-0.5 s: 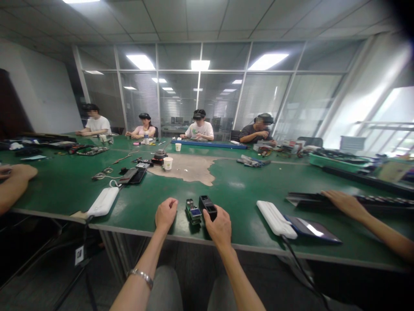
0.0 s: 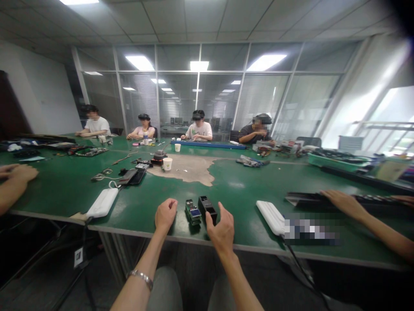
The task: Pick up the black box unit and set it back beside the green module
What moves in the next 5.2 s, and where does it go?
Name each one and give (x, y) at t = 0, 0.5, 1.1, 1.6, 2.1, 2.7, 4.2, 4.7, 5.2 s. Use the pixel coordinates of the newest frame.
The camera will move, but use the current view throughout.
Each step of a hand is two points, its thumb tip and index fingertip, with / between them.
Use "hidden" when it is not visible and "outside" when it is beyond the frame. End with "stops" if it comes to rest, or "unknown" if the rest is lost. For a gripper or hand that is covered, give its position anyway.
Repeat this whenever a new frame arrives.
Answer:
black box casing: (207, 209) (208, 206) (194, 205) (193, 211) (193, 211) (195, 201) (206, 209) (208, 204) (196, 204)
right hand: (209, 213)/(220, 203) (208, 210)/(215, 205) (194, 208)/(200, 204) (193, 215)/(200, 209) (190, 216)/(202, 206) (194, 205)/(200, 199) (207, 215)/(217, 205) (209, 209)/(213, 204) (197, 209)/(202, 204)

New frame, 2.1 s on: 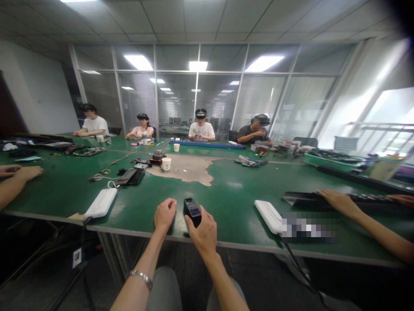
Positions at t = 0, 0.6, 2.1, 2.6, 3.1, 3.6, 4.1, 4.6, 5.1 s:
black box casing: (192, 211) (194, 201) (205, 209) (207, 203) (195, 203) (193, 207) (192, 210) stops
right hand: (189, 216)/(201, 206) (193, 204)/(199, 199) (206, 214)/(216, 204) (208, 208)/(212, 203) (196, 208)/(201, 203) (192, 212)/(198, 207) (190, 216)/(202, 204) (191, 217)/(198, 207) (191, 217)/(200, 208)

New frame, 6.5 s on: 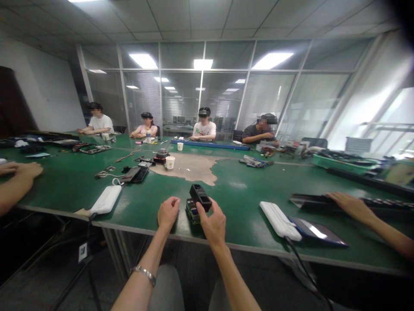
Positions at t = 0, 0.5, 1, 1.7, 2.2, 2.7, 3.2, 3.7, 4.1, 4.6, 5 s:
black box casing: (201, 197) (210, 206) (210, 207) (210, 207) (211, 206) (200, 199) (196, 203) (195, 210) stops
right hand: (200, 204)/(206, 198) (209, 210)/(216, 205) (210, 212)/(223, 204) (210, 212)/(221, 204) (212, 210)/(219, 206) (201, 204)/(208, 200) (196, 206)/(204, 202) (193, 214)/(203, 207) (192, 215)/(204, 205) (192, 217)/(200, 209) (193, 216)/(200, 209)

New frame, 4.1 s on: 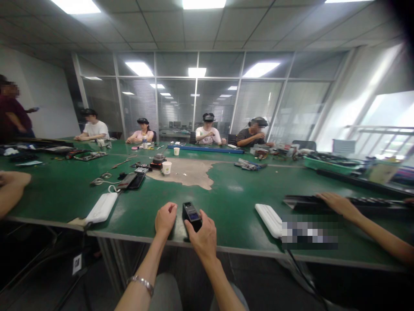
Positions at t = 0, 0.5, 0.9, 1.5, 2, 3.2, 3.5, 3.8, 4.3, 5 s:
black box casing: (191, 215) (192, 215) (192, 215) (199, 200) (210, 209) (209, 212) (208, 210) (199, 206) (192, 209) (192, 212)
right hand: (189, 220)/(201, 209) (190, 222)/(197, 213) (190, 221)/(196, 213) (199, 207)/(205, 201) (210, 213)/(216, 209) (210, 218)/(218, 210) (210, 214)/(216, 208) (201, 211)/(207, 205) (193, 214)/(200, 207) (193, 219)/(199, 209)

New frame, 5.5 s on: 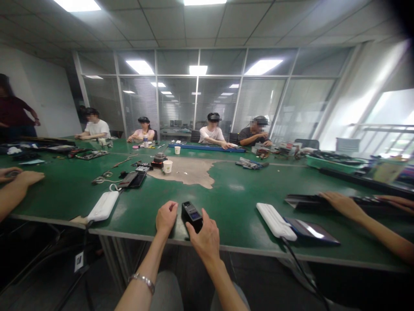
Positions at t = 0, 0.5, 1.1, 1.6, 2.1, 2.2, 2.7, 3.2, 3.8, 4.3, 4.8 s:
black box casing: (191, 215) (191, 215) (191, 212) (206, 203) (207, 209) (206, 211) (207, 211) (207, 211) (205, 204) (192, 206) (191, 211)
right hand: (191, 222)/(203, 209) (192, 222)/(199, 213) (192, 218)/(197, 212) (207, 209)/(212, 204) (209, 215)/(214, 209) (208, 215)/(214, 209) (208, 216)/(223, 206) (208, 217)/(220, 208) (208, 210)/(214, 204) (193, 211)/(200, 204) (192, 217)/(200, 207)

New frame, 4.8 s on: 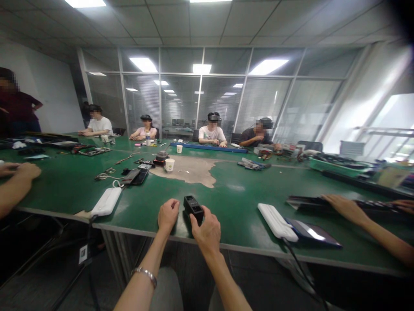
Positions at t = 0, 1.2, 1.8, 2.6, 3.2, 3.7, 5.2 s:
black box casing: (193, 209) (193, 213) (192, 212) (210, 207) (210, 210) stops
right hand: (194, 214)/(202, 206) (193, 218)/(200, 210) (192, 218)/(197, 212) (211, 211)/(216, 206) (212, 213)/(224, 205) (210, 212)/(223, 206) (210, 215)/(220, 208)

